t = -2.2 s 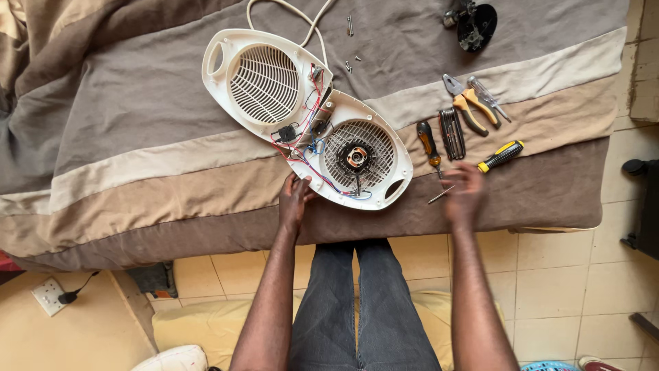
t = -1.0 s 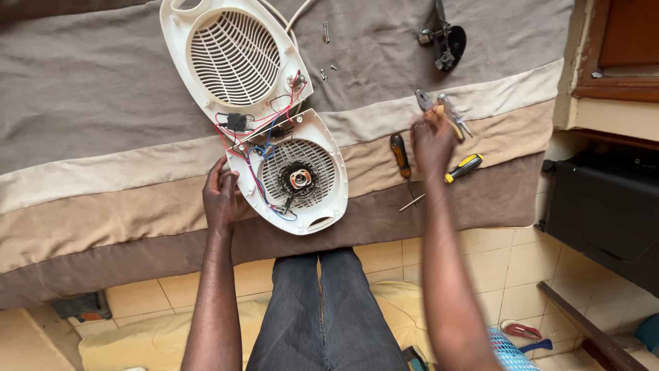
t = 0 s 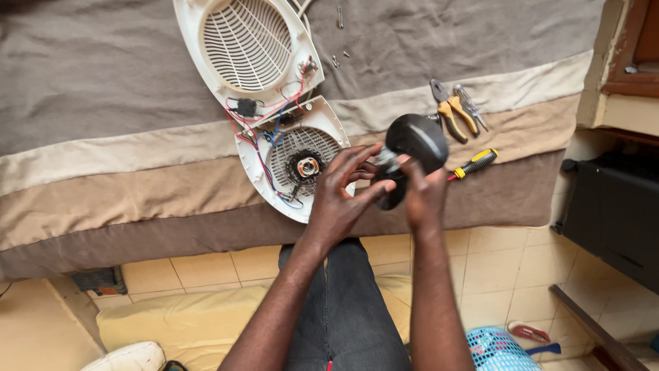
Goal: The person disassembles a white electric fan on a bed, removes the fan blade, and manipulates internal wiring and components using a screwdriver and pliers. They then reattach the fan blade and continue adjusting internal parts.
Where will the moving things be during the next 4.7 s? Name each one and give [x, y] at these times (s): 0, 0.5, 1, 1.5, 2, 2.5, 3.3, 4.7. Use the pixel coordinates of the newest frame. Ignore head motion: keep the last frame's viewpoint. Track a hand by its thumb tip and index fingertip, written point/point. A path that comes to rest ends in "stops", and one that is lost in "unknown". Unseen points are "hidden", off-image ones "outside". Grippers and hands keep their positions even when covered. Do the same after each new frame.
black fan blade with metal rotor: [408, 157] [345, 215] [351, 246] [350, 246] [362, 237] [361, 230] [372, 223] [423, 229]
left hand: [387, 187]/[378, 149] [325, 214]/[331, 199] [336, 250]/[335, 224] [342, 254]/[335, 221] [346, 248]/[337, 230] [343, 236]/[335, 235] [369, 239]/[351, 230] [401, 247]/[399, 265]
right hand: [404, 156]/[400, 146] [370, 224]/[383, 204] [382, 255]/[377, 237] [350, 307]/[373, 229] [368, 241]/[361, 233] [366, 239]/[364, 236] [390, 257]/[412, 229] [369, 258]/[383, 230]

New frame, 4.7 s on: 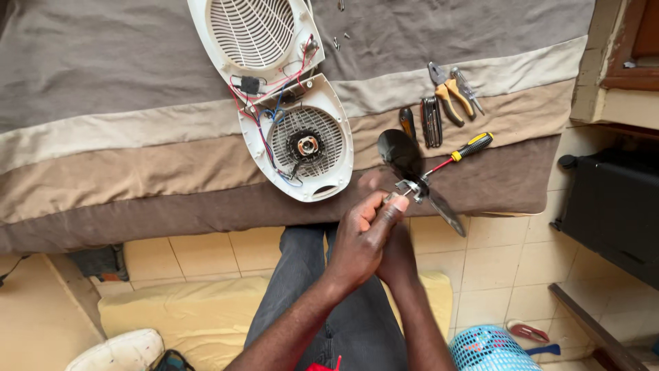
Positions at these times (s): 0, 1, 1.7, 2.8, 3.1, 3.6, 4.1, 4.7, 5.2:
opened white fan housing: [279, 91] [279, 91] [279, 91] [279, 91] [279, 91] [279, 91] [287, 100] [285, 77] [282, 66]
black fan blade with metal rotor: [418, 183] [334, 227] [359, 236] [361, 232] [358, 229] [357, 228] [360, 197] [432, 90] [457, 77]
left hand: [396, 202]/[395, 223] [318, 231]/[323, 208] [310, 167]/[305, 142] [316, 165]/[307, 149] [315, 166]/[306, 149] [315, 169]/[306, 152] [272, 155]/[275, 150] [312, 136]/[313, 130] [330, 110]/[324, 99]
right hand: [368, 226]/[381, 200] [355, 222]/[347, 213] [381, 223]/[367, 226] [383, 223]/[372, 224] [379, 219]/[369, 220] [381, 216]/[367, 221] [386, 193]/[379, 179] [449, 82]/[434, 67] [475, 77]/[472, 73]

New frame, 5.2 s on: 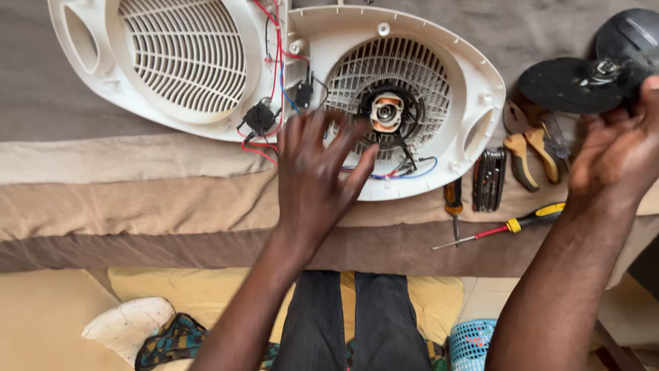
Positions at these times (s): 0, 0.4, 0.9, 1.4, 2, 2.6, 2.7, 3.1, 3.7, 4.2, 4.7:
black fan blade with metal rotor: [602, 72] [595, 74] [593, 74] [589, 75] [589, 75] [588, 74] [589, 74] [579, 85] [575, 85] [598, 69] [587, 61]
left hand: [370, 154]/[361, 136] [382, 141]/[384, 100] [381, 137]/[378, 98] [381, 137]/[380, 100] [387, 143]/[382, 100] [379, 128]/[372, 98] [377, 130]/[372, 98] [369, 127]/[375, 99] [373, 129]/[376, 95] [382, 137]/[383, 100] [377, 139]/[383, 103]
right hand: [648, 86]/[637, 65] [629, 90]/[617, 74] [630, 92]/[615, 69] [626, 94]/[618, 68] [628, 95]/[618, 66] [629, 91]/[621, 70] [631, 91]/[622, 74] [635, 94]/[625, 77] [632, 99]/[617, 74] [642, 81]/[635, 63] [631, 76]/[626, 57]

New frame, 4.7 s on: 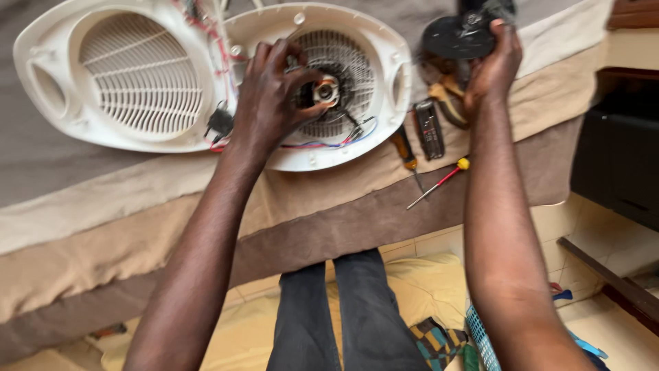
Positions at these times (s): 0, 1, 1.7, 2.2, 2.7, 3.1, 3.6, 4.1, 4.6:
black fan blade with metal rotor: [471, 25] [489, 55] [387, 202] [375, 177] [350, 141] [340, 138] [331, 122] [328, 117] [328, 104]
left hand: [326, 112]/[321, 79] [331, 125]/[325, 95] [319, 137]/[307, 118] [327, 112]/[324, 84] [317, 148]/[323, 134] [319, 157]/[321, 121] [314, 135]/[310, 103] [311, 127]/[303, 109] [306, 112]/[291, 93]
right hand: [502, 26]/[496, 16] [530, 55]/[512, 36] [401, 214]/[397, 198] [390, 186]/[402, 178] [380, 128]/[381, 130] [368, 132]/[378, 115] [362, 114]/[371, 100] [353, 100]/[362, 82] [348, 94]/[371, 69]

